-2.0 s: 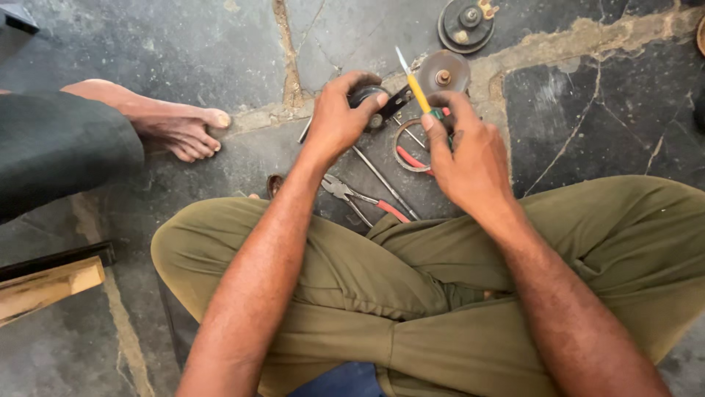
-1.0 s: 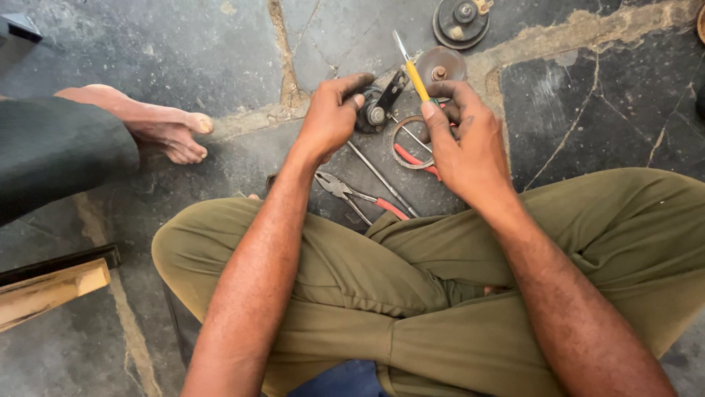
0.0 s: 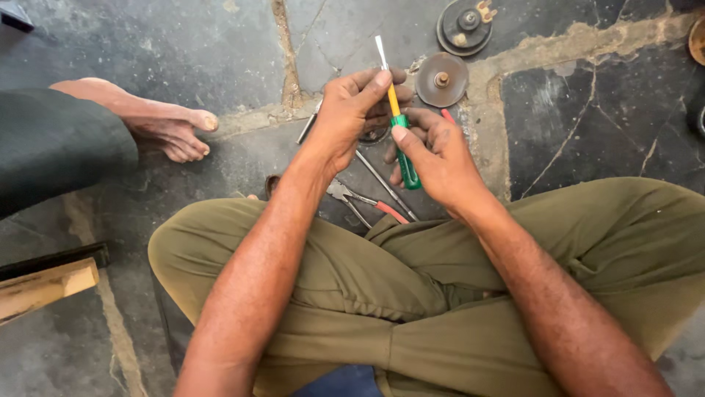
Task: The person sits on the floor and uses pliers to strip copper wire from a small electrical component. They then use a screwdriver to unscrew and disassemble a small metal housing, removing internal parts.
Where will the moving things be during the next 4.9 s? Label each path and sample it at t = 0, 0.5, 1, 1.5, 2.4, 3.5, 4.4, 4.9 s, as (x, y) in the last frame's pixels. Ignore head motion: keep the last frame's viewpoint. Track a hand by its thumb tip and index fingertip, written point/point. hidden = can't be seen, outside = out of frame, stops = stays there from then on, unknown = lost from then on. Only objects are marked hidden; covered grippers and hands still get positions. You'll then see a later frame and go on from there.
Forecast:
green and yellow screwdriver: (398, 116) (444, 84) (449, 80) (426, 111) (427, 99) (413, 134) (420, 141) (418, 141)
small black metal housing with bracket: (371, 122) (371, 122) hidden hidden (368, 113) (367, 96) (369, 95) (377, 97)
left hand: (383, 76)/(400, 79) (391, 66)/(398, 44) (403, 90)/(416, 69) (416, 115)/(418, 73) (388, 133)/(349, 91) (384, 113)/(371, 78) (382, 109)/(372, 75) (385, 111)/(381, 79)
right hand: (397, 133)/(389, 121) (436, 103)/(444, 75) (461, 96)/(461, 64) (440, 125)/(432, 95) (431, 120)/(434, 90) (419, 145)/(417, 121) (428, 138)/(413, 129) (421, 148)/(420, 126)

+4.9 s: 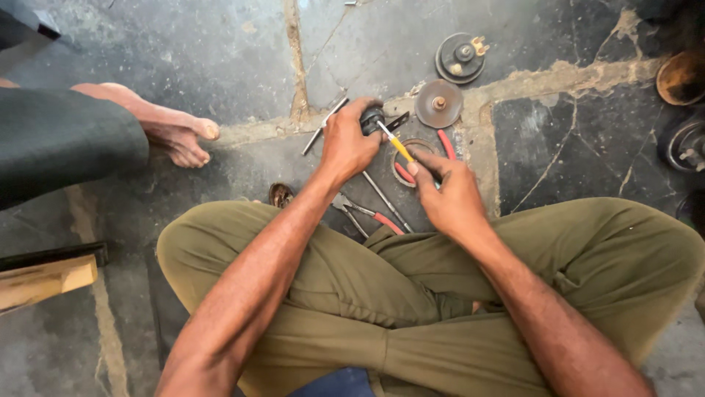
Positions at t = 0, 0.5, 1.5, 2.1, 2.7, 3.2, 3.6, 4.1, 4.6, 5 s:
green and yellow screwdriver: (411, 160) (405, 164) (402, 160) (405, 174) (404, 157) (411, 169) (414, 165) (415, 163) (410, 165) (412, 149)
left hand: (380, 133)/(378, 104) (376, 134)/(377, 107) (376, 134)/(370, 109) (380, 133)/(371, 107) (378, 133)/(374, 106) (384, 130)/(375, 104) (384, 128)/(376, 112) (384, 129)/(373, 113) (390, 134)/(377, 116) (385, 116)/(367, 96)
right hand: (413, 165)/(412, 147) (417, 193)/(402, 158) (410, 190)/(403, 151) (407, 162)/(400, 170) (410, 184)/(408, 148) (413, 165)/(404, 155) (405, 171)/(409, 144) (400, 174)/(399, 142) (404, 162)/(408, 130) (413, 169)/(418, 136)

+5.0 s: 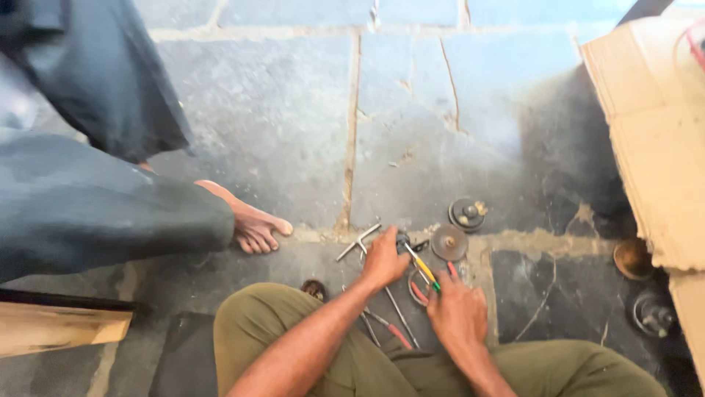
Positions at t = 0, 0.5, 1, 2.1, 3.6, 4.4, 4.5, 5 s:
green and yellow screwdriver: (430, 277) (437, 283) (440, 277) (444, 255) (442, 251) (443, 257) (444, 260) (447, 267)
small black metal housing with bracket: (401, 243) (405, 242) (405, 241) (403, 234) (406, 229) (411, 232) stops
left hand: (408, 249)/(396, 233) (409, 252)/(400, 232) (411, 250)/(401, 232) (418, 244)/(394, 224) stops
right hand: (430, 293)/(435, 267) (441, 280)/(435, 273) (440, 289)/(443, 270) (452, 274)/(458, 255) (454, 273)/(451, 256) (452, 269)/(457, 258) (454, 275)/(454, 257) (453, 273)/(445, 271)

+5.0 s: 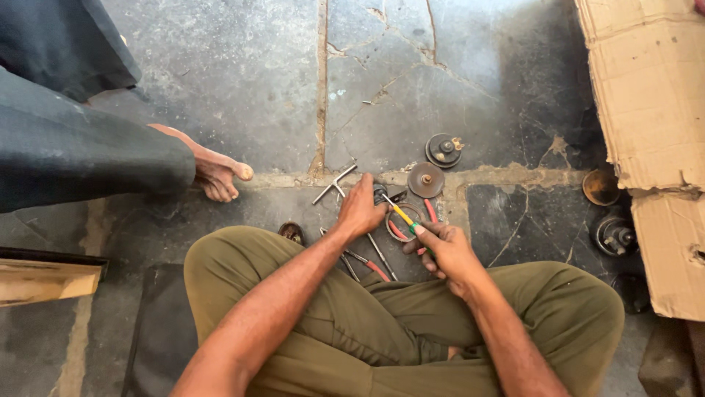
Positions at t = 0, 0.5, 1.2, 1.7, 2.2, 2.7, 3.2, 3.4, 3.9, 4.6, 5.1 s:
right hand: (417, 230)/(409, 228) (404, 240)/(410, 218) (408, 245)/(411, 220) (400, 227)/(396, 216) (404, 232)/(406, 217) (401, 237)/(400, 214) (416, 223)/(406, 227) (405, 229)/(399, 224) (396, 235)/(405, 220) (406, 239)/(400, 212) (407, 222)/(398, 225)

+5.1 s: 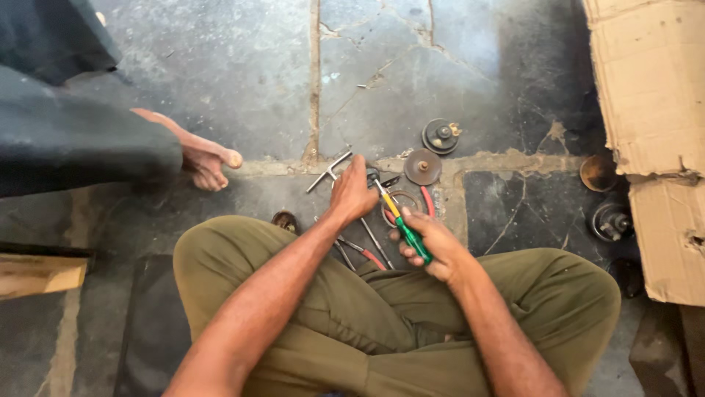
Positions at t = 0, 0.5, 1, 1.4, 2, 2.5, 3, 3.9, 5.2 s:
green and yellow screwdriver: (401, 221) (403, 210) (403, 222) (404, 214) (404, 220) (402, 216) (401, 219) (400, 223) (413, 183)
right hand: (405, 210)/(395, 213) (403, 237)/(398, 201) (405, 211)/(394, 215) (400, 235)/(398, 206) (406, 211)/(397, 218) (404, 239)/(397, 205) (405, 210)/(395, 214) (403, 213)/(396, 215) (434, 187)/(435, 180)

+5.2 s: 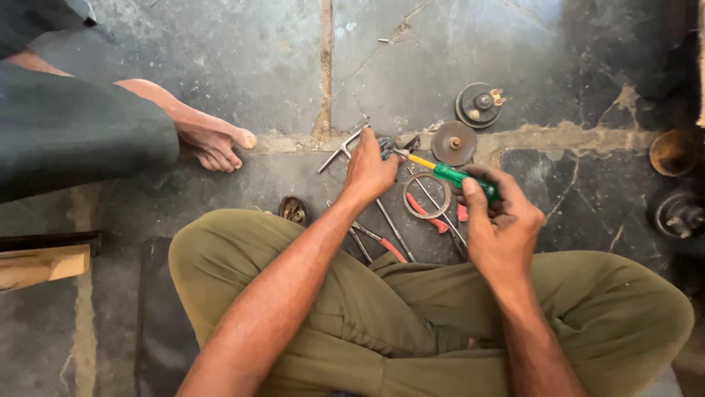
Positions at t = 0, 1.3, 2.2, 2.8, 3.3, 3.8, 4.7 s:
right hand: (470, 180)/(472, 168) (464, 180)/(468, 168) (456, 181)/(461, 170) (458, 186)/(459, 178) (458, 180)/(462, 175) (456, 184)/(465, 162) (460, 180)/(464, 167)

